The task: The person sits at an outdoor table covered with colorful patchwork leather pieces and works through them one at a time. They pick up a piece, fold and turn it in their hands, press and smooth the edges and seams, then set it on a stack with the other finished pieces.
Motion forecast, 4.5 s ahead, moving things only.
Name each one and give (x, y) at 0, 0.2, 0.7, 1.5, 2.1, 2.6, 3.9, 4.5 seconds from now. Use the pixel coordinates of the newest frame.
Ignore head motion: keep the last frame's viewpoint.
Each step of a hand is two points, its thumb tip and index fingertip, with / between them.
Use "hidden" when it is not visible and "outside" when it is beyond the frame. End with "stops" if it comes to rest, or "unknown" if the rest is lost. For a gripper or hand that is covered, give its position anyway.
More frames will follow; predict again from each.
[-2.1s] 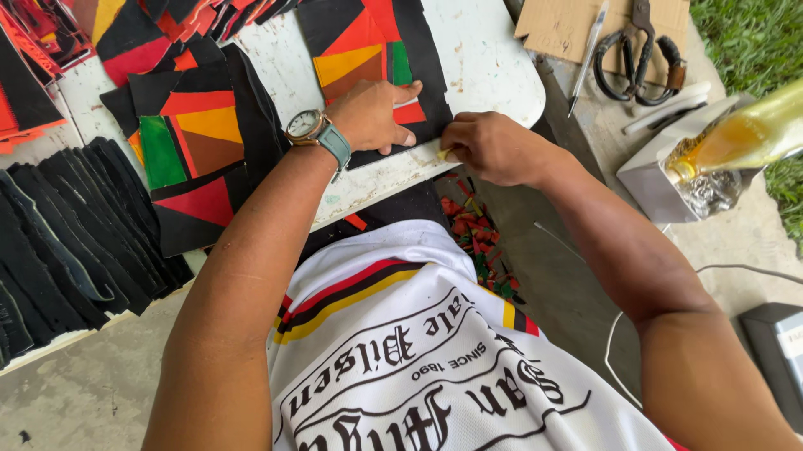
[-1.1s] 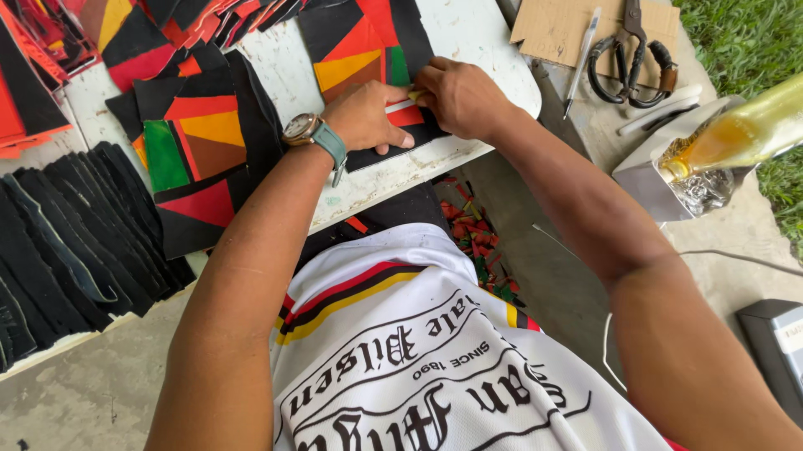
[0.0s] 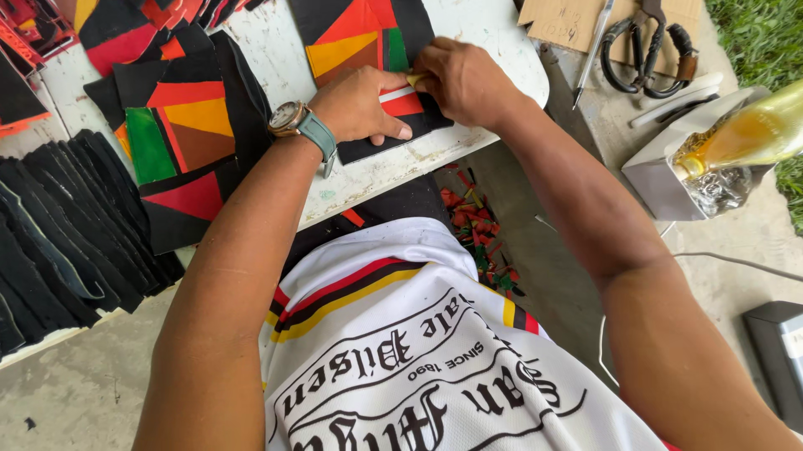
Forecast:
patchwork leather piece with white stripe: (366, 58) (368, 57) (372, 57) (372, 62) (372, 61) (376, 63) (376, 71) (377, 72)
small yellow-green leather scrap: (417, 80) (433, 144) (466, 90) (421, 121) (415, 96) (448, 109) (415, 106) (414, 89)
left hand: (407, 136)/(411, 79) (405, 136)/(413, 74) (417, 154)/(428, 151) (407, 131)/(409, 90) (407, 131)/(411, 94) (409, 129)/(418, 92) (402, 131)/(400, 69) (401, 134)/(398, 68)
right hand: (419, 95)/(422, 84) (443, 135)/(439, 125) (464, 99)/(470, 89) (427, 114)/(424, 103) (425, 117)/(423, 107) (453, 118)/(448, 111) (424, 104)/(421, 93) (418, 106)/(419, 96)

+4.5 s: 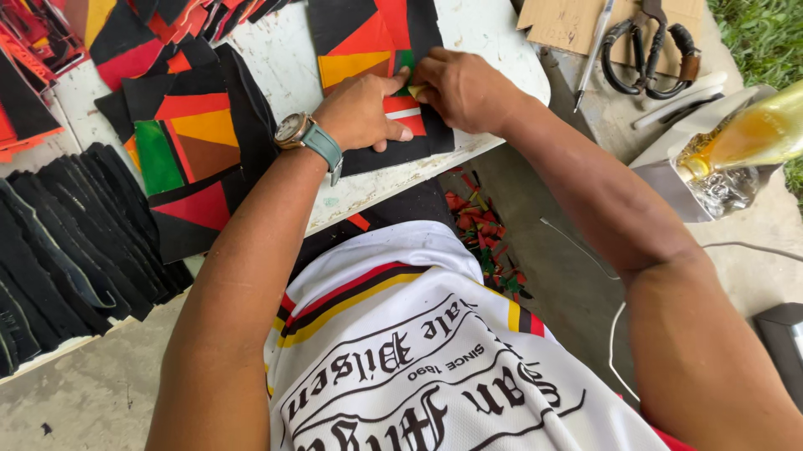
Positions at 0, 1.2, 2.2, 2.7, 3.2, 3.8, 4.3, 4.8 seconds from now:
patchwork leather piece with white stripe: (380, 75) (381, 78) (380, 81) (380, 82) (381, 83) (380, 106) stops
small yellow-green leather scrap: (417, 91) (419, 69) (413, 42) (411, 50) (413, 64) (472, 122) (407, 75) (408, 86)
left hand: (405, 136)/(401, 71) (406, 138)/(404, 77) (406, 117)/(383, 46) (408, 117)/(386, 44) (407, 121)/(385, 49) (414, 141)/(407, 88) (410, 143)/(388, 67) (410, 146)/(392, 71)
right hand: (422, 108)/(422, 98) (421, 81)/(421, 70) (414, 60)/(411, 48) (408, 61)/(410, 50) (410, 64)/(405, 54) (469, 132)/(470, 123) (412, 89)/(414, 64) (411, 83)/(409, 54)

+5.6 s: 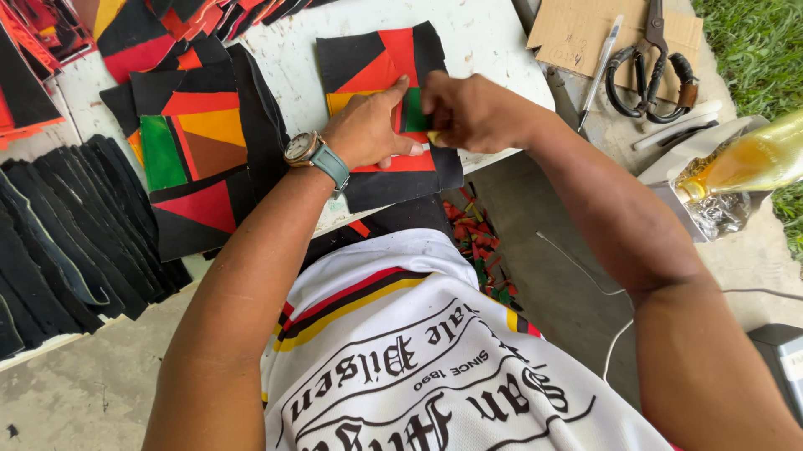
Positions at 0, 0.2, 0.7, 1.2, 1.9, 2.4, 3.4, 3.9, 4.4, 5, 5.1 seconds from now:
small yellow-green leather scrap: (434, 137) (444, 114) (430, 95) (405, 37) (414, 88) (453, 16) (427, 6) (416, 1) (445, 61) (414, 74) (415, 82)
left hand: (418, 153)/(401, 77) (418, 148)/(423, 104) (410, 131)/(389, 64) (408, 133)/(379, 46) (412, 134)/(380, 47) (407, 146)/(395, 51) (420, 139)/(383, 56) (419, 139)/(382, 57) (419, 141)/(411, 82) (418, 142)/(388, 66) (419, 140)/(387, 64)
right hand: (438, 130)/(437, 98) (447, 124)/(455, 92) (432, 101)/(438, 66) (401, 39)/(398, 4) (406, 67)/(407, 39) (441, 23)/outside (403, 45)/(413, 22) outside (444, 66)/(464, 35) (418, 75)/(421, 46) (414, 71)/(418, 45)

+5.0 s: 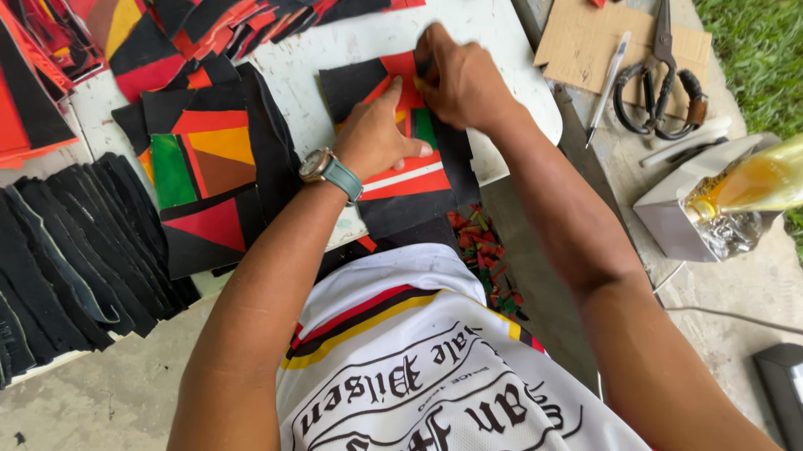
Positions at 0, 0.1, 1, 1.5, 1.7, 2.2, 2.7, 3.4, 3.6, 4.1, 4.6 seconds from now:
patchwork leather piece with white stripe: (400, 140) (400, 140) (399, 141) (398, 143) (397, 143) (399, 141) (395, 142) (385, 123) (385, 121) (377, 125) (374, 93)
small yellow-green leather scrap: (420, 84) (420, 92) (422, 40) (423, 42) (424, 40) (425, 106) (432, 129) (443, 162) (445, 157) (455, 160) (459, 151)
left hand: (425, 152)/(395, 76) (425, 151)/(393, 74) (422, 155)/(404, 81) (429, 150)/(423, 105) (423, 154)/(416, 98) (406, 172)/(387, 88) (408, 175)/(398, 99) (402, 152)/(391, 79) (404, 152)/(391, 78) (357, 110)/(318, 84) (339, 74)/(322, 47)
right hand: (425, 85)/(428, 55) (421, 81)/(425, 55) (413, 40)/(430, 9) (412, 42)/(430, 15) (414, 43)/(432, 19) (426, 102)/(436, 81) (437, 132)/(445, 114) (446, 157)/(451, 136) (449, 164)/(452, 144) (457, 170)/(442, 136) (465, 168)/(454, 157)

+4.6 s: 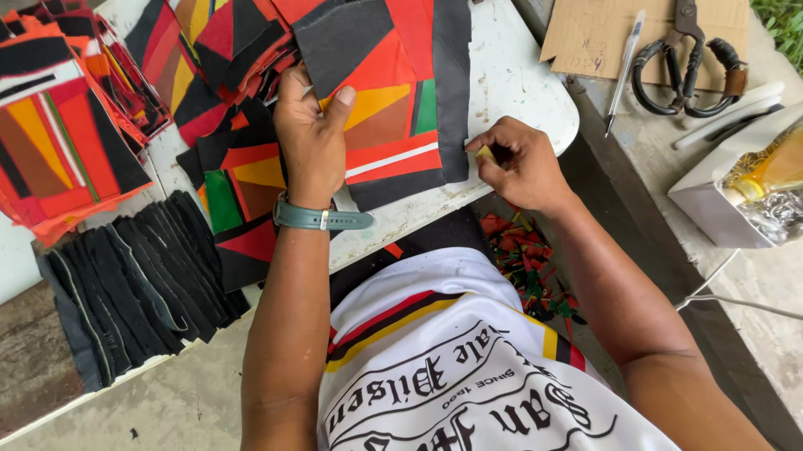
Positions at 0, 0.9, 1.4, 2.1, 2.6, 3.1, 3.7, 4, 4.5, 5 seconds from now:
patchwork leather piece with white stripe: (386, 103) (401, 129) (219, 130) (267, 184) (258, 183) stops
small yellow-green leather scrap: (473, 147) (480, 144) (479, 131) (532, 65) (578, 7) stops
patchwork leather piece with yellow corner: hidden hidden hidden hidden (262, 4) outside (351, 45) (372, 130) (352, 135) (349, 159)
left hand: (350, 90)/(333, 68) (394, 139)/(358, 80) (205, 153)/(146, 110) (292, 266)/(254, 194) (295, 38)/outside outside outside (353, 105)/(333, 77) (114, 302)/(88, 300) (140, 296)/(126, 293)
right hand: (486, 164)/(474, 153) (486, 151)/(477, 142) (486, 135)/(487, 131) (602, 6)/outside (578, 35)/outside (410, 76)/(400, 40) (456, 74)/(498, 2) (412, 167)/(408, 124) (379, 167)/(368, 132) (232, 333)/(182, 309)

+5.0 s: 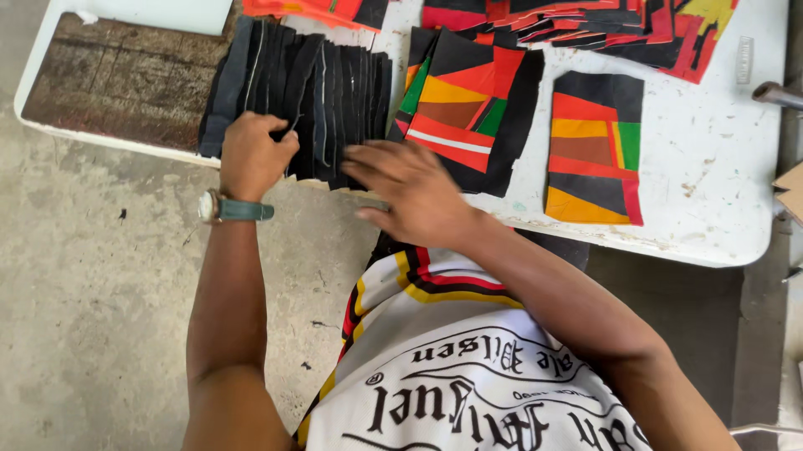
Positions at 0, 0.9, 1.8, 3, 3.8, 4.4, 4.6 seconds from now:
patchwork leather piece with yellow corner: (596, 148) (596, 148) (590, 153) (577, 151) stops
black leather strip: (286, 106) (602, 140) (683, 168) (653, 177) (648, 180) (646, 172) (646, 172)
left hand: (297, 128)/(285, 117) (577, 162)/(585, 129) (579, 253)/(622, 192) (581, 241)/(601, 174) (577, 243)/(599, 176) (603, 187)/(629, 127) (606, 159)/(632, 115)
right hand: (364, 217)/(351, 168) (624, 156)/(648, 103) (658, 218)/(687, 190) (625, 236)/(650, 195) (620, 236)/(650, 194) (655, 191)/(684, 156) (647, 172)/(672, 139)

